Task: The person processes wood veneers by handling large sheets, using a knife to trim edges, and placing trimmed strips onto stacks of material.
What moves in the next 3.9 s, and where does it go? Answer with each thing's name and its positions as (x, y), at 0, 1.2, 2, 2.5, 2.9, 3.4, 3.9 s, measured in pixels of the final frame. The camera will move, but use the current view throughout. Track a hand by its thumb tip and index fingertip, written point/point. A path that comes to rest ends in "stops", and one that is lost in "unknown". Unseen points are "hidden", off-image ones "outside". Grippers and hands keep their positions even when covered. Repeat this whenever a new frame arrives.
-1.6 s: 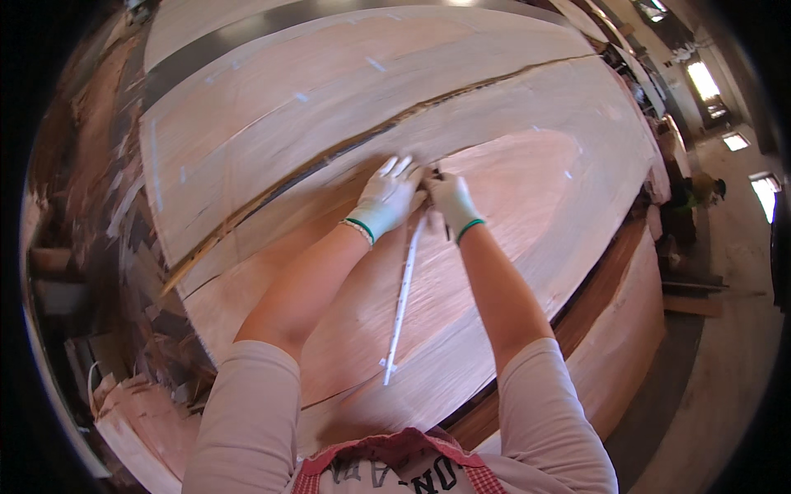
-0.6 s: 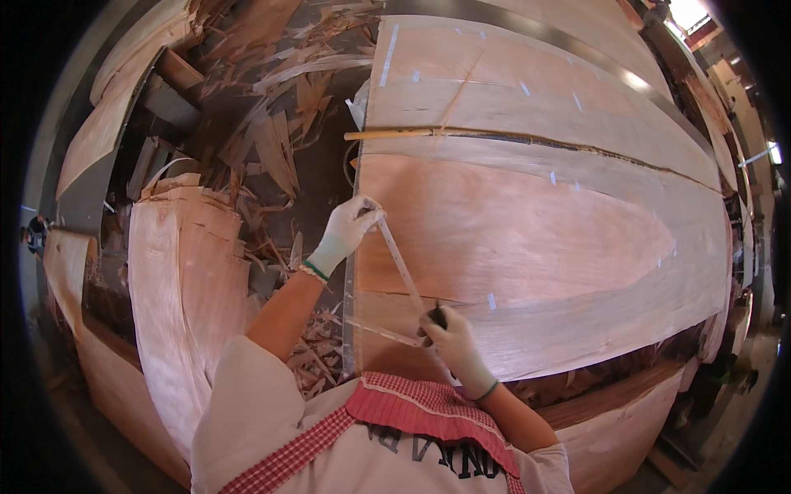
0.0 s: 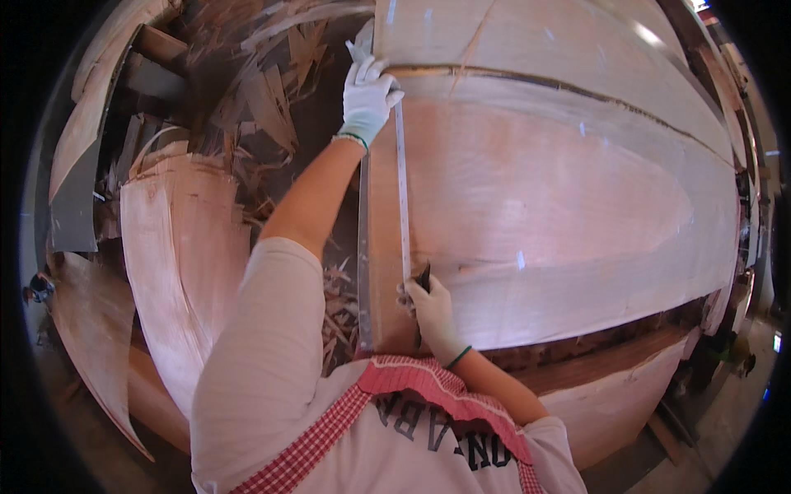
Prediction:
white tape strip: (403, 198) (390, 184) (405, 172) stops
small dark knife: (423, 279) (585, 300) (503, 367) (424, 396) (451, 398) (405, 197) (448, 52)
long bamboo stick: (569, 90) (569, 90) (569, 90) (609, 190) (542, 82) (514, 42) (514, 42)
patched veneer sheet: (544, 161) (537, 172) (566, 159) (561, 149) (561, 149) (543, 110) (592, 41)
left hand: (401, 92)/(392, 83) (410, 195)/(415, 174) (384, 83)/(385, 81) (327, 181)/(321, 180) (335, 106)/(329, 99) outside (439, 22)/(442, 14)
right hand: (411, 281)/(408, 286) (577, 294)/(570, 303) (501, 364)/(499, 355) (423, 393)/(422, 385) (452, 391)/(454, 378) (408, 180)/(407, 176) (480, 22)/(465, 30)

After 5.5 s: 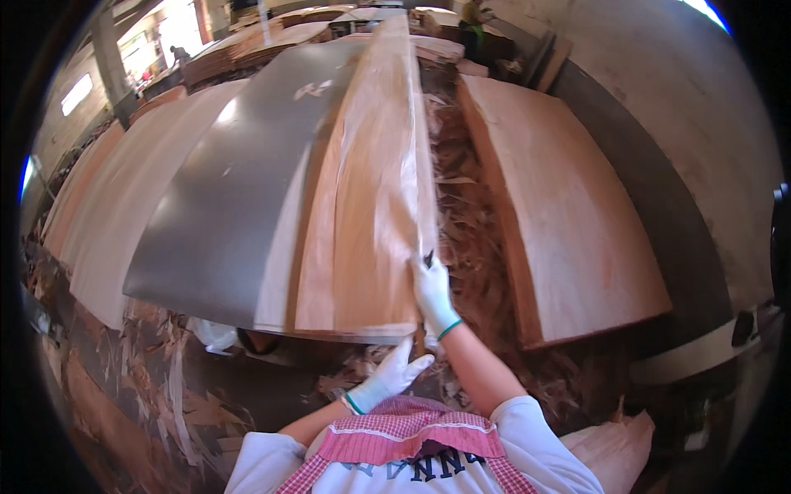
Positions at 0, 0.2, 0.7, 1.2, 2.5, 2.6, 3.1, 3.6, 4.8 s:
small dark knife: (428, 261) (571, 229) (668, 246) (669, 264) (661, 279) (659, 280) (657, 282) (663, 277) (655, 286)
long bamboo stick: (420, 327) (518, 328) (674, 309) (671, 315) (667, 317) (666, 317) (665, 316) (669, 314) (660, 319)
patched veneer sheet: (371, 198) (450, 180) (547, 188) (564, 228) (567, 238) (570, 236) (575, 235) (587, 236) (574, 238)
ragged veneer offcut: (282, 247) (282, 247) (400, 231) (435, 265) (484, 317) stops
left hand: (427, 356)/(419, 335) (454, 345)/(456, 332) (462, 301)/(468, 293) (506, 309)/(504, 304) (509, 313)/(503, 313) (522, 308)/(518, 308) (514, 326)/(508, 324) (521, 318)/(510, 317) (495, 339)/(486, 338)
right hand: (418, 256)/(417, 263) (553, 228)/(543, 234) (659, 245)/(656, 250) (665, 265)/(663, 270) (656, 278)/(656, 280) (655, 279)/(656, 281) (654, 281)/(655, 283) (658, 278)/(656, 279) (651, 285)/(651, 287)

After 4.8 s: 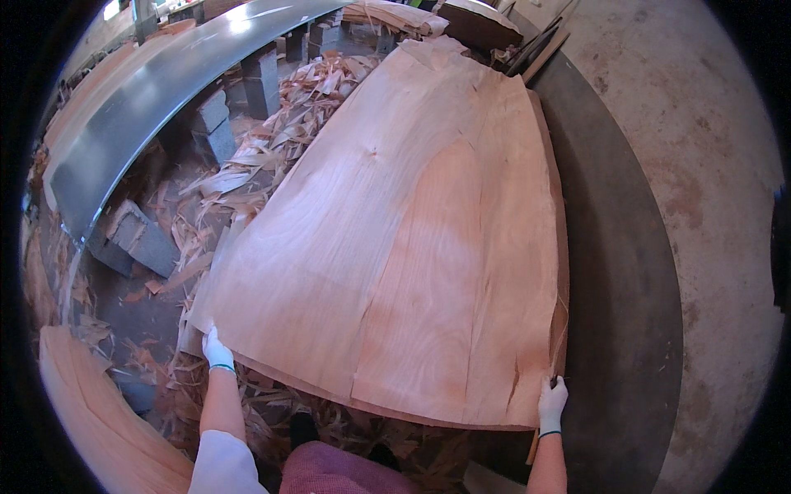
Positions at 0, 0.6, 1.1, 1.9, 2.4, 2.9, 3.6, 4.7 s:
small dark knife: (554, 383) (543, 375) (541, 376) (537, 395) (521, 396) (529, 413) (521, 447) (563, 389)
long bamboo stick: (533, 447) (521, 442) (520, 443) (517, 452) (502, 450) (502, 444) hidden (577, 293)
patched veneer sheet: (414, 241) (407, 243) (402, 240) (400, 284) (385, 348) (395, 342) (429, 269) (429, 243)
left hand: (211, 327)/(211, 322) (227, 332)/(225, 327) (235, 340)/(233, 337) (255, 350)/(258, 355) (239, 357)/(241, 357) (244, 363)/(240, 365) (343, 405)/(339, 379) (348, 389)/(342, 383)
right hand: (546, 379)/(548, 381) (536, 372)/(540, 373) (537, 375)/(542, 376) (528, 396)/(536, 395) (520, 397)/(528, 398) (520, 408)/(533, 411) (517, 447)/(524, 449) (557, 386)/(561, 395)

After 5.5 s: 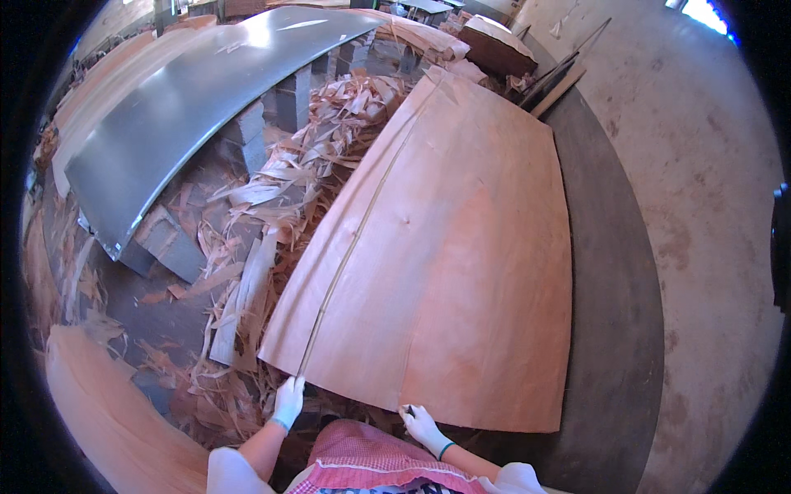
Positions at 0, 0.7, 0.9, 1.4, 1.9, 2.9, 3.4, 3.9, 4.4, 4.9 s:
small dark knife: (409, 411) (388, 387) (403, 408) (395, 411) (227, 280) (241, 302) (180, 299) (189, 310) (201, 361) (255, 309)
long bamboo stick: (352, 241) (331, 290) (321, 275) (259, 266) (223, 247) (259, 271) (199, 234) (206, 272) (234, 315) (266, 295)
left hand: (301, 381)/(298, 388) (267, 479)/(261, 484) (277, 439)/(279, 452) (236, 447)/(243, 461) (148, 429)/(143, 428) (139, 429)/(144, 430) (150, 430)/(153, 433) (149, 434)/(149, 435) (140, 454)/(140, 457) (160, 396)/(159, 396)
right hand: (401, 409)/(399, 411) (382, 388)/(380, 388) (394, 408)/(391, 409) (387, 410)/(387, 405) (220, 276)/(216, 282) (231, 293)/(235, 300) (173, 297)/(183, 301) (180, 308)/(186, 311) (191, 361)/(201, 368) (246, 305)/(250, 312)

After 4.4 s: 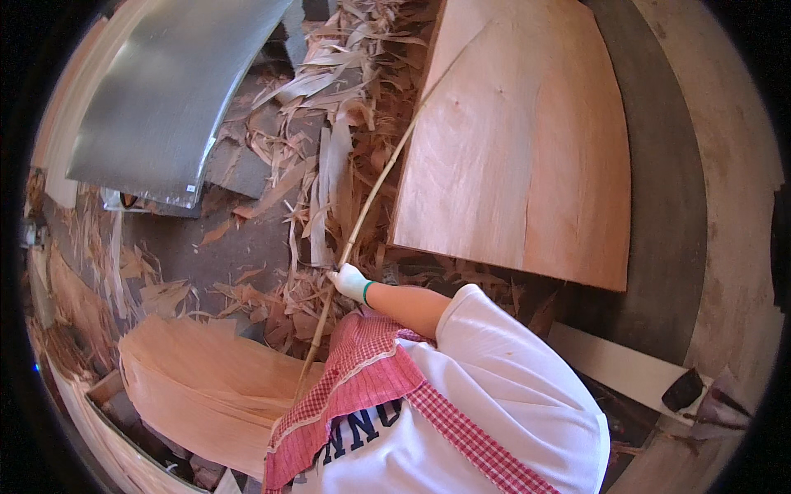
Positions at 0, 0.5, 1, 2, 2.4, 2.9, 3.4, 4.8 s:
small dark knife: (337, 269) (420, 187) (415, 241) (309, 166) (155, 188) (78, 192) (53, 202) (53, 186)
long bamboo stick: (368, 204) (431, 170) (421, 233) (256, 232) (139, 187) (73, 214) (56, 222) (47, 172)
left hand: (290, 415)/(289, 417) (310, 331)/(304, 332) (307, 350)/(300, 350) (208, 323)/(203, 318) (143, 377)/(135, 374) (113, 365)/(108, 365) (100, 359)/(98, 359) (42, 256)/(43, 256)
right hand: (327, 273)/(337, 277) (412, 186)/(411, 192) (408, 233)/(409, 236) (294, 164)/(293, 177) (145, 165)/(148, 177) (72, 187)/(75, 190) (49, 198)/(52, 199) (51, 177)/(53, 178)

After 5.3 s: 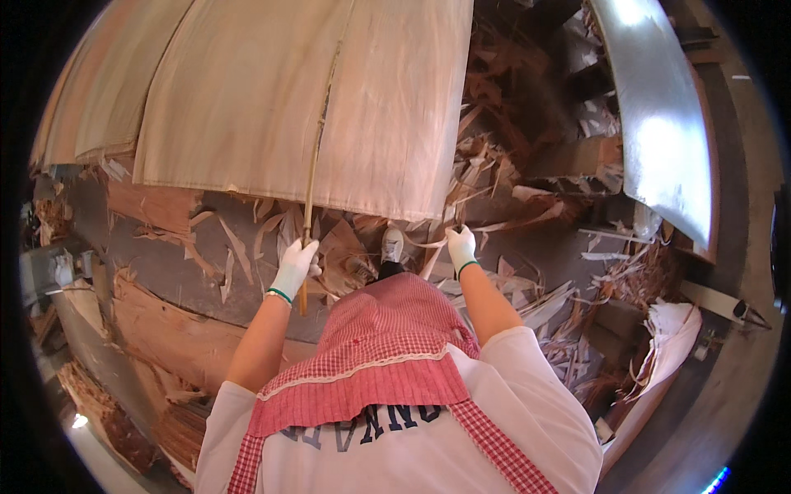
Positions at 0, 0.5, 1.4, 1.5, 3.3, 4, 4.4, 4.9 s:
small dark knife: (459, 228) (429, 208) (453, 139) (453, 133) (469, 194) (673, 304) (724, 268) (720, 253)
long bamboo stick: (323, 117) (329, 131) (310, 123) (309, 120) (441, 378) (623, 401) (689, 348) hidden
plain tan veneer sheet: (309, 93) (324, 98) (258, 107) (255, 106) (208, 86) (570, 101) (687, 115) (713, 154)
left hand: (315, 245)/(315, 249) (321, 255)/(321, 260) (283, 186)/(289, 190) (281, 187)/(289, 192) (232, 252)/(227, 247) (289, 199)/(284, 194) (459, 116)/(454, 111) (584, 132)/(579, 125)
right hand: (445, 228)/(451, 226) (418, 207)/(425, 208) (442, 136)/(451, 139) (438, 133)/(447, 137) (437, 186)/(438, 176) (664, 298)/(660, 293) (717, 263)/(715, 258) (716, 251)/(715, 253)

